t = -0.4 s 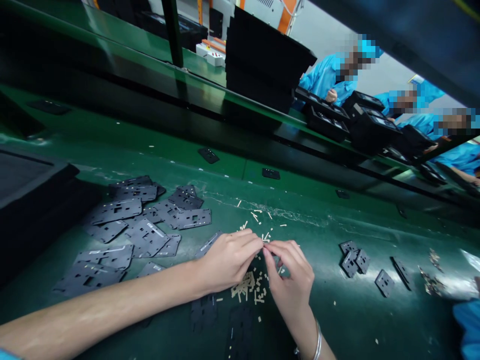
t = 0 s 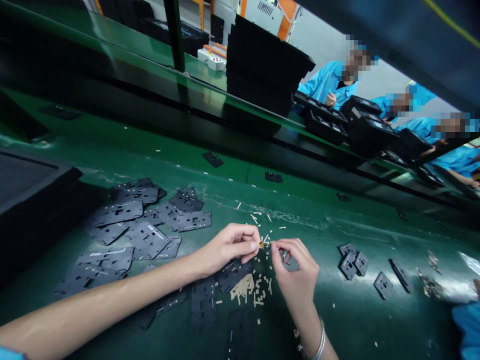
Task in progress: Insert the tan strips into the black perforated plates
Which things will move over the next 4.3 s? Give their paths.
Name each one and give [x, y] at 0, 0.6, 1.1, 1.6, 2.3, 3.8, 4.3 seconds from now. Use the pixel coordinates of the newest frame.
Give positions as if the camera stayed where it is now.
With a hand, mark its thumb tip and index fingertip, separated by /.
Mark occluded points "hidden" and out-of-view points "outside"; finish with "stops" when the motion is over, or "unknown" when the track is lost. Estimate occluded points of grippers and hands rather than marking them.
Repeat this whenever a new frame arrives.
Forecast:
small tan strip: [262, 245] [257, 262] [265, 257] [268, 249] stops
black perforated plate: [213, 159] [213, 159] [229, 164] [244, 168] [260, 257] stops
left hand: [260, 247]/[254, 256] [253, 262]/[248, 264] [243, 169]/[245, 167] [247, 177]/[243, 178] [265, 256]/[260, 249] stops
right hand: [277, 249]/[271, 250] [266, 268]/[262, 268] [271, 259]/[269, 263] [273, 254]/[271, 258] [274, 250]/[276, 254] stops

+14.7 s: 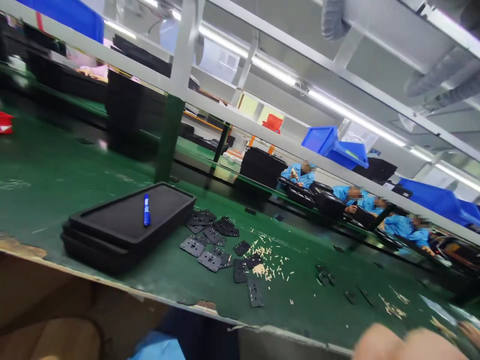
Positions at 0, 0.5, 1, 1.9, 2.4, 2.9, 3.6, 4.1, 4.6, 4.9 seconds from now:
black perforated plate: [250, 211] [250, 211] [250, 211] [268, 233] [271, 236] [275, 240] stops
black perforated plate: hidden hidden hidden hidden hidden [312, 216] [319, 225] [287, 220] [292, 220] [292, 220]

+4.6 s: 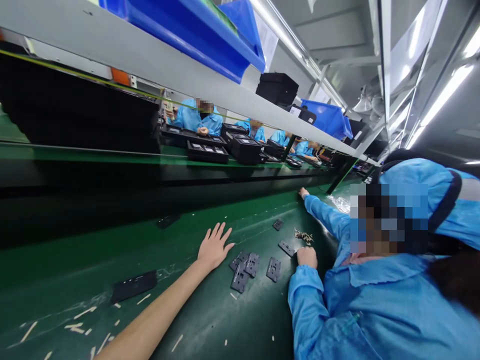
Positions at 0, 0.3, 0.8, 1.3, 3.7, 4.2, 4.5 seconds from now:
left hand: [233, 243]/[232, 229] [230, 242]/[227, 228] [228, 244]/[228, 230] [231, 243]/[229, 227] outside outside outside
right hand: [249, 269]/[244, 263] [240, 264]/[237, 257] [260, 229]/[269, 223] [241, 213]/[246, 207] [240, 284]/[241, 272] [119, 346]/[110, 352] [117, 348]/[114, 350]

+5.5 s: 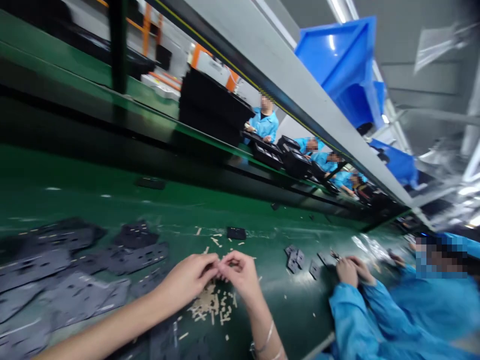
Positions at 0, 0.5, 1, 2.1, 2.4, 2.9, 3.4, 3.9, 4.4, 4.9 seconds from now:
small tan strip: [220, 264] [211, 269] [215, 266] [210, 261] [212, 262] [211, 265] [212, 264] [210, 263] [214, 269] [208, 266]
left hand: [221, 266]/[218, 277] [213, 275]/[209, 282] [214, 267]/[214, 279] [209, 261]/[206, 273] [211, 266]/[211, 276] [206, 269]/[211, 275] [209, 269]/[213, 277] [210, 267]/[212, 275] [210, 277]/[209, 280] [207, 274]/[206, 270]

